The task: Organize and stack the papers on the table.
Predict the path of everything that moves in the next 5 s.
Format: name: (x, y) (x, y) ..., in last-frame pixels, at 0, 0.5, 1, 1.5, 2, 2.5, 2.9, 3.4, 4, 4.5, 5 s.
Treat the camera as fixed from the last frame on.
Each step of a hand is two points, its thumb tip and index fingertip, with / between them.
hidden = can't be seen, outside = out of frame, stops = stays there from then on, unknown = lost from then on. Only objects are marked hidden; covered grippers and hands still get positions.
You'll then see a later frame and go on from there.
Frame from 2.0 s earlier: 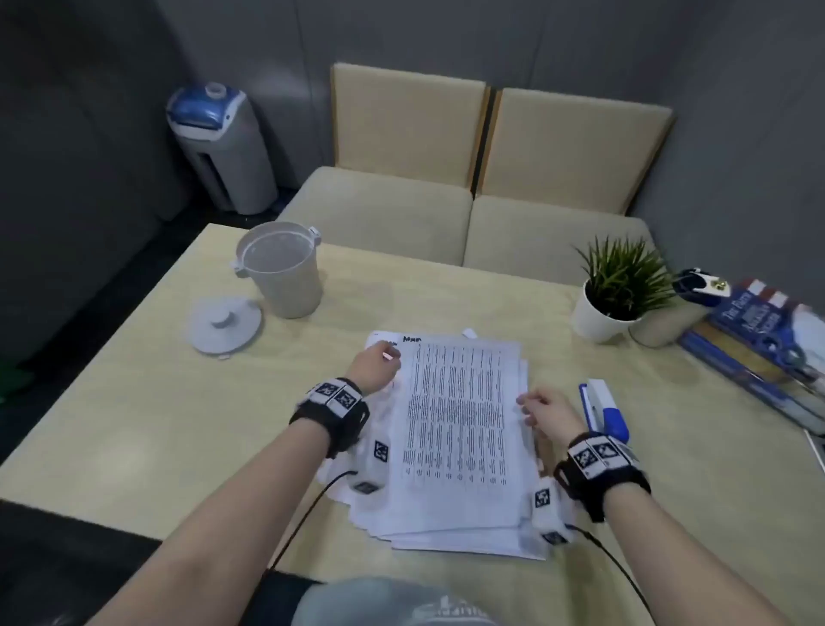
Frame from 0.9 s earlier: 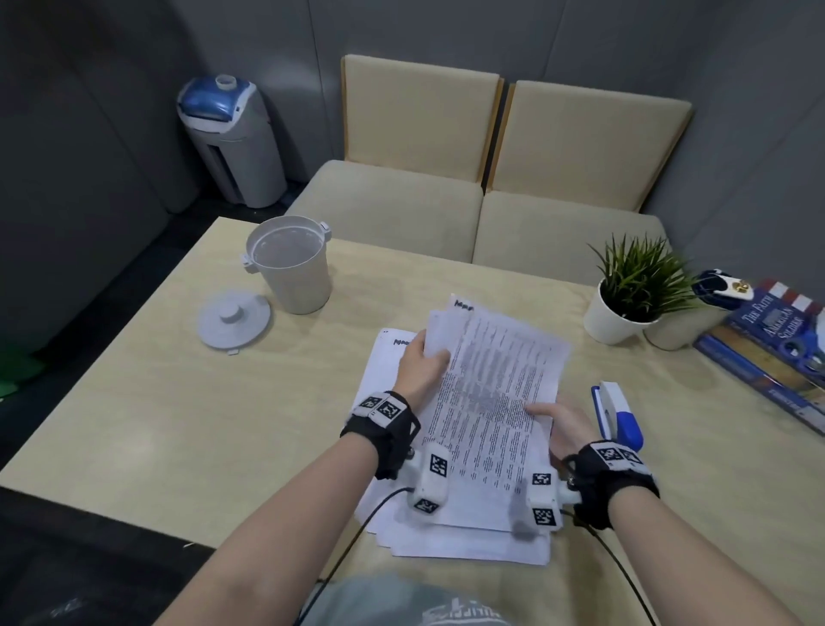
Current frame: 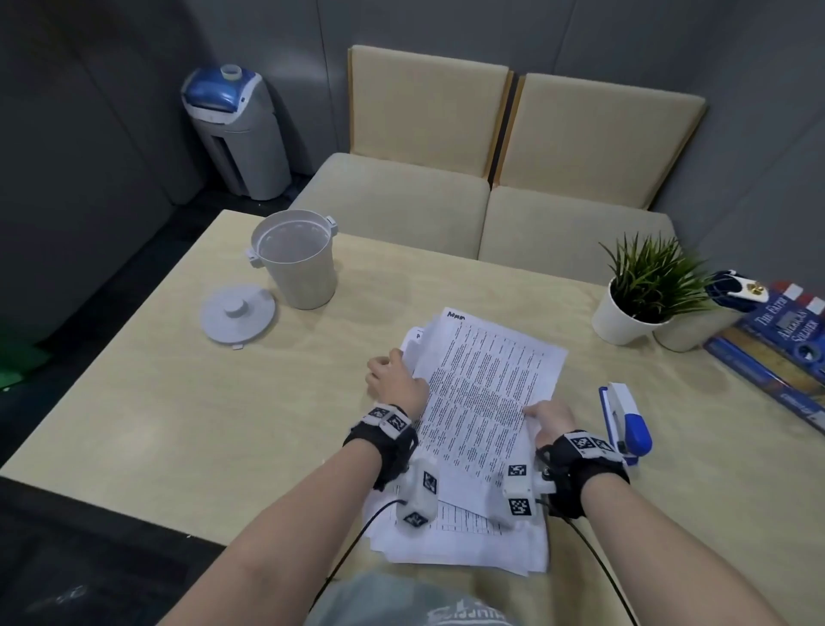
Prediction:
stack of printed papers: (474, 423) (476, 407) (479, 423) (477, 422) (481, 398) (506, 358) (516, 255) (486, 316) (488, 304) (509, 317) (494, 337)
left hand: (411, 385)/(402, 364) (424, 369)/(435, 347) (440, 365)/(436, 350) (429, 374)/(386, 348) (429, 355)/(420, 349) (492, 302)/(490, 270) (429, 258)/(433, 233) (426, 299)/(407, 266) (428, 282)/(433, 260) (476, 268)/(460, 268) (439, 305)/(421, 289)
right hand: (522, 412)/(526, 410) (524, 395)/(543, 393) (532, 413)/(536, 405) (515, 412)/(521, 409) (534, 384)/(526, 373) (565, 362)/(561, 349) (556, 283)/(564, 261) (535, 314)/(557, 290) (554, 298)/(584, 270) (570, 290)/(568, 267) (554, 349)/(562, 337)

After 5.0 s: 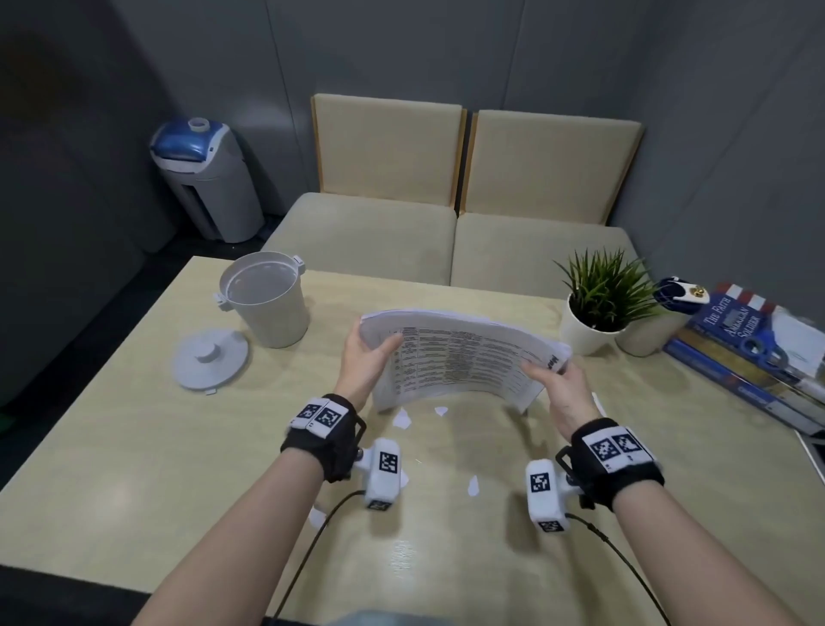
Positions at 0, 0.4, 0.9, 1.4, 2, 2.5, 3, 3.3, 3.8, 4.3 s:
stack of printed papers: (459, 359) (457, 358) (450, 354) (475, 305) (454, 341) (448, 338) (461, 311) (488, 442) (489, 489) (481, 489)
left hand: (404, 332)/(387, 319) (388, 301)/(387, 313) (468, 342)/(475, 324) (418, 291)/(414, 266) (403, 342)/(395, 327) (400, 341)/(401, 326) (401, 303)/(402, 285) (424, 393)/(429, 368) (436, 386)/(431, 390) (424, 390)/(423, 389)
right hand: (518, 365)/(525, 353) (528, 352)/(525, 315) (531, 357)/(514, 335) (512, 332)/(520, 316) (493, 340)/(508, 317) (526, 332)/(504, 285) (549, 268)/(540, 268) (547, 361)/(545, 346) (542, 421)/(546, 404) (540, 402)/(551, 397)

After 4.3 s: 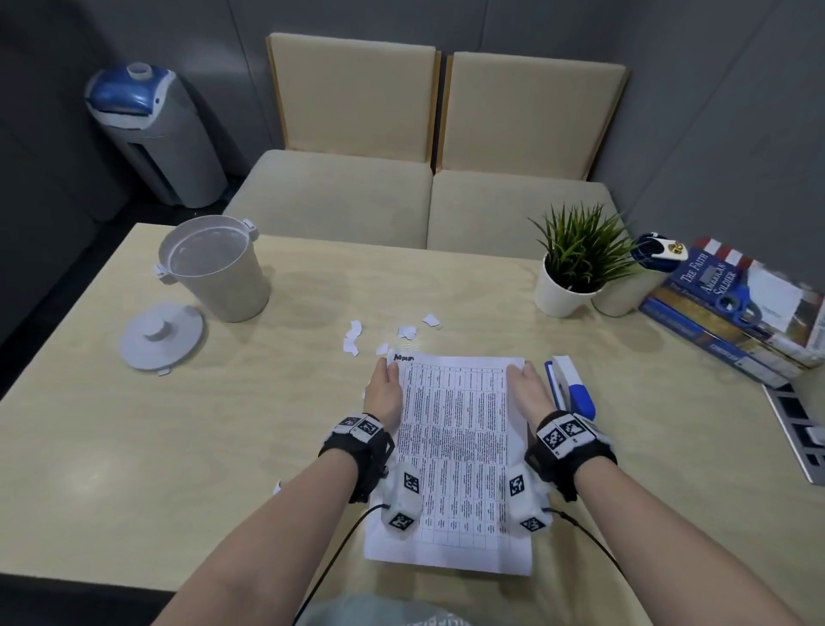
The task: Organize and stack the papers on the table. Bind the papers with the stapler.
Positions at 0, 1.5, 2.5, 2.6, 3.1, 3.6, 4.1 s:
blue and white stapler: (570, 388) (425, 315) (396, 327) (393, 326) (392, 322) stops
left hand: (392, 362)/(393, 359) (382, 361)/(391, 374) (376, 357)/(377, 365) (378, 354)/(377, 364) (385, 355)/(376, 363) (384, 374)/(378, 374) (407, 362)/(398, 351)
right hand: (513, 368)/(525, 362) (419, 313)/(433, 299) (389, 298)/(402, 304) (386, 297)/(398, 305) (378, 288)/(392, 304) (369, 287)/(381, 305) (364, 294)/(378, 311)

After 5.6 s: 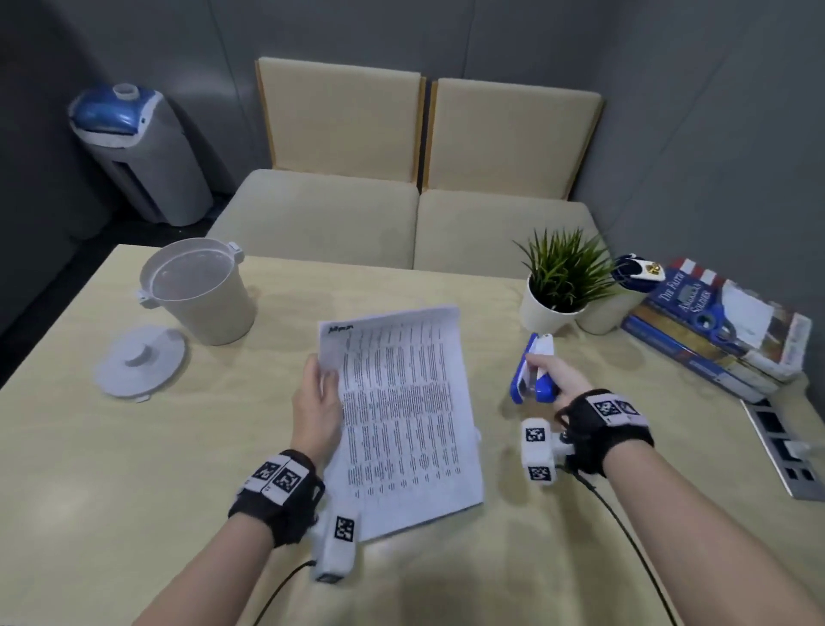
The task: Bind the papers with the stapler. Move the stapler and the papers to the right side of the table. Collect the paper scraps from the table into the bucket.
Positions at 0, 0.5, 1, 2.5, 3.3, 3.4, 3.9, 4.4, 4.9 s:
stack of printed papers: (400, 416) (446, 389) (659, 440) (662, 450) stops
blue and white stapler: (535, 368) (539, 395) (542, 423) stops
white paper scrap: (266, 524) (266, 524) (266, 524) (266, 524) (278, 511) (278, 511) hidden hidden hidden
white paper scrap: hidden hidden (480, 441) (472, 438) (460, 434) (460, 435) (481, 441) (432, 478) (429, 474)
left hand: (335, 367)/(348, 356) (379, 351)/(375, 334) (605, 438)/(601, 416) (293, 445)/(284, 447) (280, 517)/(275, 492) (280, 515)/(275, 496) (351, 473)/(350, 462) (359, 488)/(352, 460) (357, 486)/(350, 459)
right hand: (525, 355)/(525, 364) (551, 386)/(562, 382) (727, 525)/(717, 500) (473, 440)/(485, 427) (462, 435)/(473, 430) (460, 435)/(469, 433) (475, 441)/(485, 429) (431, 480)/(433, 466) (434, 476)/(434, 469)

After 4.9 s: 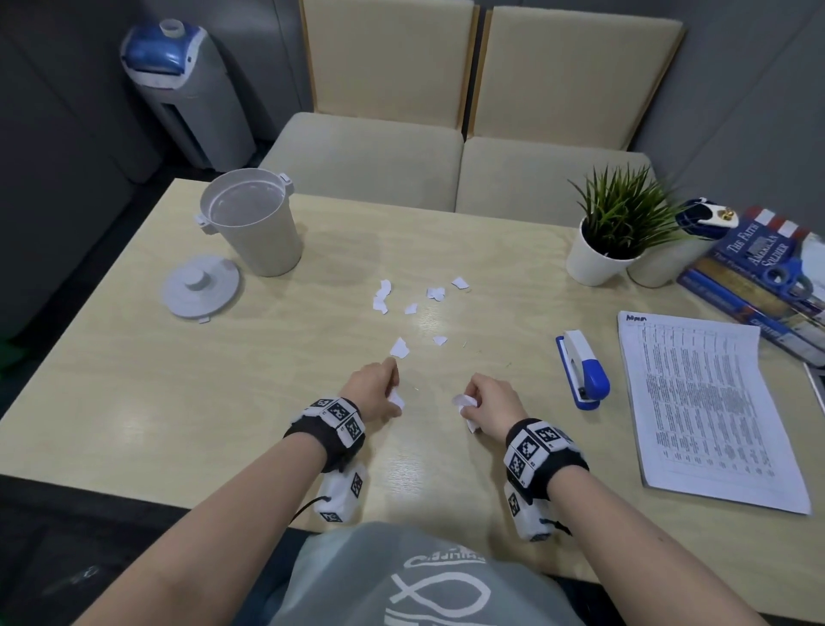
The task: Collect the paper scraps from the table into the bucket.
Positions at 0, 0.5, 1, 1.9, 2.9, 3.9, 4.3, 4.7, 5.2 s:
white paper scrap: (440, 339) (440, 339) (440, 339) (434, 341) (443, 344) (338, 235) (257, 199) hidden hidden
white paper scrap: (465, 405) (475, 399) (463, 414) (436, 346) (446, 345) (340, 236) (245, 203) hidden hidden
left hand: (396, 411)/(391, 386) (394, 407)/(390, 398) (405, 366)/(396, 345) (387, 347)/(389, 337) (372, 313)/(366, 307) (212, 224)/(210, 208) (230, 323)/(232, 308) (292, 291)/(300, 284) (379, 296)/(373, 290)
right hand: (470, 408)/(470, 403) (473, 401)/(477, 395) (474, 408)/(465, 408) (449, 342)/(440, 333) (450, 348)/(450, 344) (347, 245)/(345, 235) (259, 175)/(255, 174) (350, 201)/(339, 197) (455, 281)/(461, 273)

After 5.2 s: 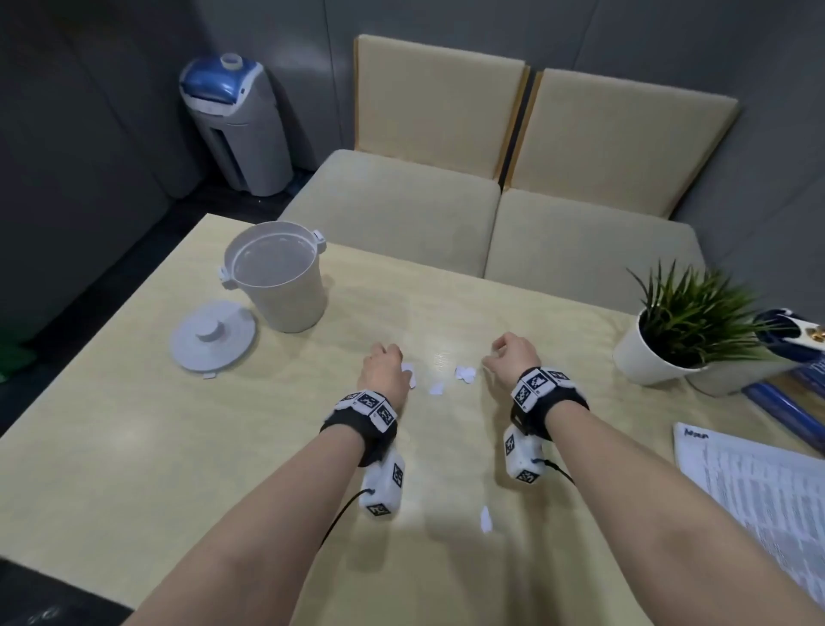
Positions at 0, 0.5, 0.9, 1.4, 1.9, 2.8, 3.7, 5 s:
white paper scrap: (409, 374) (425, 383) hidden hidden hidden hidden hidden hidden
white paper scrap: (437, 388) (437, 388) (441, 396) (436, 404) (398, 406) hidden hidden hidden
white paper scrap: (465, 374) (465, 374) (465, 374) (462, 373) (456, 377) (535, 426) (471, 403) hidden
white paper scrap: hidden hidden (491, 371) (468, 371) (466, 373) (543, 428) (472, 405) hidden
left hand: (403, 371)/(397, 361) (426, 384)/(423, 384) (439, 398)/(436, 381) (430, 398)/(431, 398) (395, 405)/(390, 401) (483, 524)/(493, 501) (354, 326)/(347, 326) (406, 469)/(371, 426)
right hand: (488, 361)/(494, 351) (500, 364)/(498, 362) (488, 376)/(494, 372) (469, 379)/(470, 371) (471, 374)/(478, 375) (537, 435)/(548, 431) (464, 414)/(475, 409) (542, 426)/(544, 409)

